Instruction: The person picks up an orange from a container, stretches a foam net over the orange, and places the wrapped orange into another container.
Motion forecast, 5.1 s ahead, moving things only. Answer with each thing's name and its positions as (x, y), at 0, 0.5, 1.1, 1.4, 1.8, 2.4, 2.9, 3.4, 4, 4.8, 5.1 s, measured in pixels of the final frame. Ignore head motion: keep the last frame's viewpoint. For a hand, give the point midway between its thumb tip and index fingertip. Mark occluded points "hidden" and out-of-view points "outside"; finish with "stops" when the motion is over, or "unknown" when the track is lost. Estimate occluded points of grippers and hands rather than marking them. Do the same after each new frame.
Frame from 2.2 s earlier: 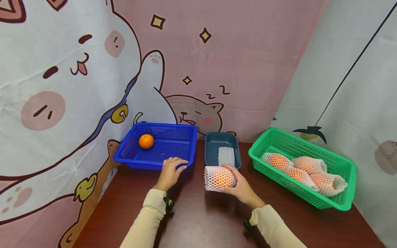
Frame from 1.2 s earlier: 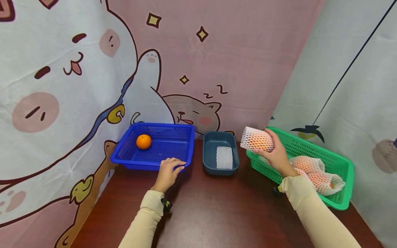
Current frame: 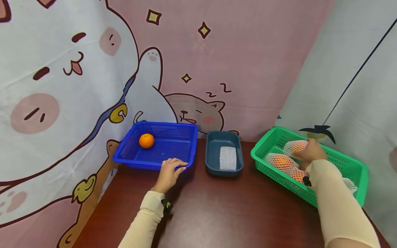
orange wrapped in white foam net: (297, 148) (289, 151) stops
left hand: (191, 167) (191, 167) (191, 166) (191, 166) (190, 167) (191, 167) (191, 166) (174, 160) (161, 165) (171, 169) (173, 169)
right hand: (306, 146) (299, 149) (298, 143) (283, 148) (273, 165) (276, 169) stops

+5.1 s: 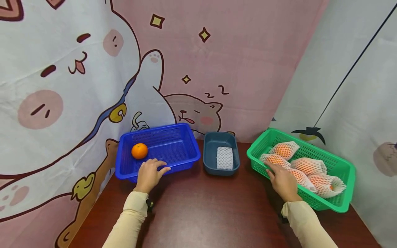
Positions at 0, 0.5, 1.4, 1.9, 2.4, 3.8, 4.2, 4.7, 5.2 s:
orange: (140, 151) (140, 151) (140, 151) (143, 154) (143, 154) (182, 153) (200, 175) (206, 189) (207, 190)
left hand: (172, 167) (176, 167) (157, 138) (152, 147) (150, 156) (188, 153) (207, 175) (214, 189) (216, 191)

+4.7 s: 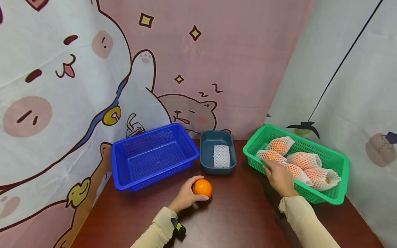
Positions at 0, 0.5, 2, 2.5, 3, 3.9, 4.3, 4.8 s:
left hand: (211, 188) (213, 190) (194, 190) (190, 197) (180, 172) (173, 169) (173, 169) (188, 165)
right hand: (267, 164) (267, 163) (265, 162) (238, 153) (221, 159) (224, 160) (225, 146) (226, 152)

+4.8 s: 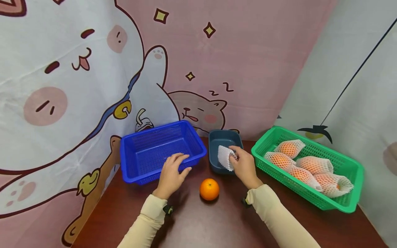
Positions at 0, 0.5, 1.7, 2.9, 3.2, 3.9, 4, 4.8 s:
orange: (209, 189) (209, 189) (209, 189) (210, 189) (210, 189) (205, 169) (208, 170) (216, 180)
white foam net: (226, 158) (219, 165) (223, 174) (225, 177) (226, 178) (223, 179) (223, 180) (223, 190)
left hand: (195, 163) (227, 172) (224, 173) (218, 189) (217, 188) (209, 169) (211, 170) (219, 179)
right hand: (234, 151) (224, 158) (229, 168) (227, 173) stops

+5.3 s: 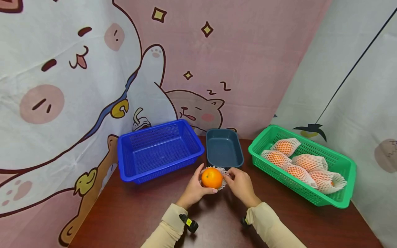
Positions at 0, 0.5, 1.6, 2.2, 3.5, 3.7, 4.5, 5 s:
orange: (212, 178) (212, 175) (208, 171) (211, 170) (214, 174) (216, 180) stops
white foam net: (221, 176) (221, 172) (211, 167) (211, 165) (211, 175) (213, 181) stops
right hand: (229, 176) (226, 174) (220, 177) (227, 171) (222, 173) (222, 175) (221, 179) (218, 179)

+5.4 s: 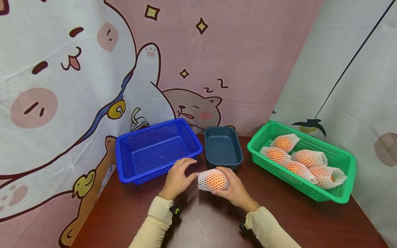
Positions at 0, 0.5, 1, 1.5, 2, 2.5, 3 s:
orange: (216, 180) (215, 183) (222, 184) (260, 150) (288, 129) (294, 147) hidden
white foam net: (213, 180) (212, 183) (220, 184) (257, 149) (286, 129) (292, 147) hidden
left hand: (202, 168) (182, 162) stops
right hand: (218, 180) (217, 183) (225, 183) (264, 149) (294, 127) (300, 143) unknown

